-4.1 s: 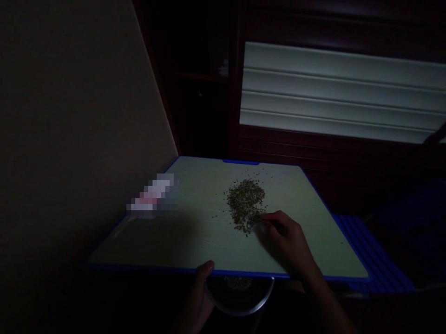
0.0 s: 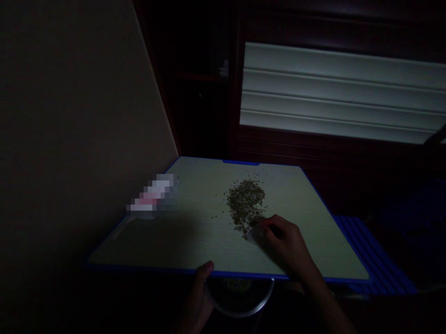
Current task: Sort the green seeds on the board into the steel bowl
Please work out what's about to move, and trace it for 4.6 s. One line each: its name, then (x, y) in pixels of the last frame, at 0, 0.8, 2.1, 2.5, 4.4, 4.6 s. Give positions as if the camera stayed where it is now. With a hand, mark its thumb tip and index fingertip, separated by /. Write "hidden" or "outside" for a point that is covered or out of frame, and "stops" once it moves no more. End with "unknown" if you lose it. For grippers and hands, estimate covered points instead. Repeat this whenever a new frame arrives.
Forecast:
clear plastic protractor: (256, 236) (254, 239) (248, 261) (250, 252) (254, 239) (253, 239)
right hand: (267, 230)/(260, 229) (266, 234)/(258, 233) (254, 253)/(248, 255) (257, 243)/(251, 244) (265, 232)/(259, 232) (264, 232)/(258, 232)

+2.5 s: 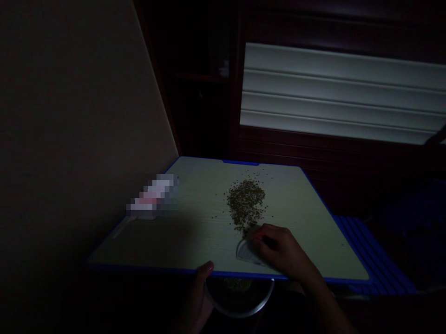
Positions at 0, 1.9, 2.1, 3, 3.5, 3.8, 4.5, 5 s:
clear plastic protractor: (249, 252) (254, 239) (253, 239) (247, 261) (249, 248) (252, 238) (249, 243) (250, 243)
left hand: (214, 262)/(221, 251) (208, 267)/(207, 252) (211, 266)/(209, 254) (210, 264)/(213, 250) (216, 264)/(219, 253) (215, 263)/(217, 252) (213, 265)/(212, 255) (212, 266)/(211, 254)
right hand: (257, 243)/(251, 245) (266, 232)/(259, 233) (264, 232)/(258, 232) (253, 249)/(248, 255) (258, 238)/(252, 241) (263, 230)/(257, 231) (259, 234)/(252, 235) (259, 236)/(254, 238)

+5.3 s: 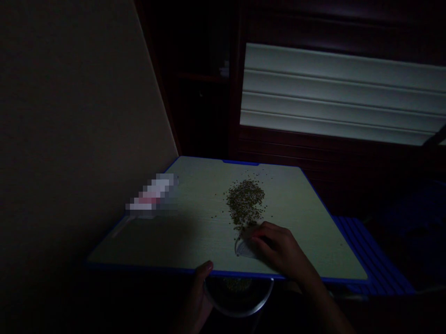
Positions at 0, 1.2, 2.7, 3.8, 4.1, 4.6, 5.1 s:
clear plastic protractor: (247, 248) (246, 245) (243, 245) (241, 263) (241, 262) (246, 236) (249, 234)
left hand: (208, 265)/(209, 253) (211, 264)/(208, 252) (212, 261)/(216, 250) (207, 253)/(214, 248) (203, 259)/(210, 253) (210, 262)/(212, 252) (211, 262)/(213, 253)
right hand: (255, 241)/(250, 242) (256, 237)/(250, 237) (252, 241)/(243, 236) (247, 258)/(239, 257) (247, 256)/(240, 255) (258, 231)/(251, 230) (258, 229)/(252, 227)

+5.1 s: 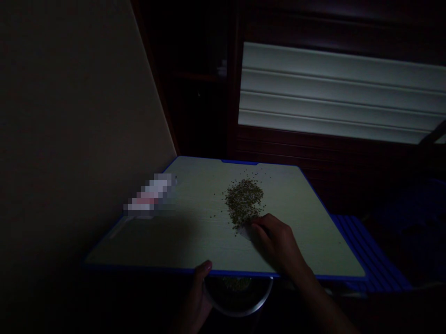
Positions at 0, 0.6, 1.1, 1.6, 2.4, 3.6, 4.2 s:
clear plastic protractor: (247, 233) (242, 239) (237, 255) (237, 261) (268, 211) (255, 220) (254, 229)
right hand: (257, 228)/(251, 226) (252, 235)/(244, 232) (246, 249)/(236, 246) (247, 258)/(237, 256) (273, 211)/(273, 197) (255, 217)/(253, 217) (255, 224)/(254, 225)

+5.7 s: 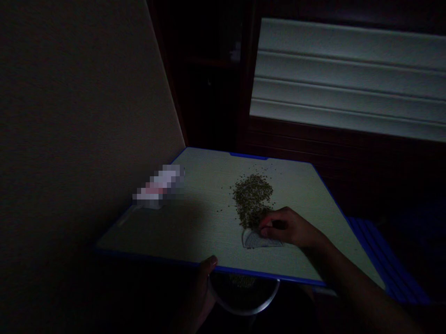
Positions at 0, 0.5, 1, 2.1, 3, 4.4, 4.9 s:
clear plastic protractor: (259, 239) (260, 239) (261, 250) (270, 247) (261, 258) (280, 230) (283, 239)
right hand: (263, 235)/(260, 233) (263, 234)/(261, 233) (263, 247)/(260, 244) (271, 241)/(279, 241) (263, 254)/(267, 253) (283, 221)/(287, 222) (281, 231)/(288, 229)

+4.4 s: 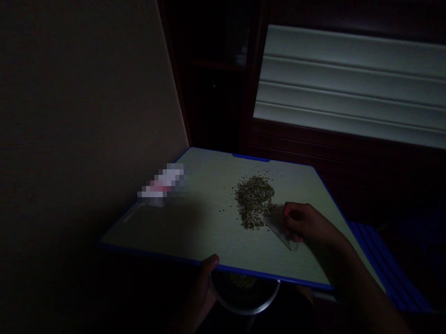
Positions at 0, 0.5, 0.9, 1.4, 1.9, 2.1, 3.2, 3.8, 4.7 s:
clear plastic protractor: (282, 231) (284, 239) (283, 241) (282, 244) (281, 241) (280, 244) (267, 255) (258, 262) (278, 218)
right hand: (284, 222)/(289, 223) (283, 231)/(290, 230) (283, 231)/(291, 231) (281, 235)/(289, 233) (280, 234)/(287, 233) (279, 236)/(286, 236) (269, 247)/(274, 247) (259, 255)/(260, 257) (286, 211)/(284, 214)

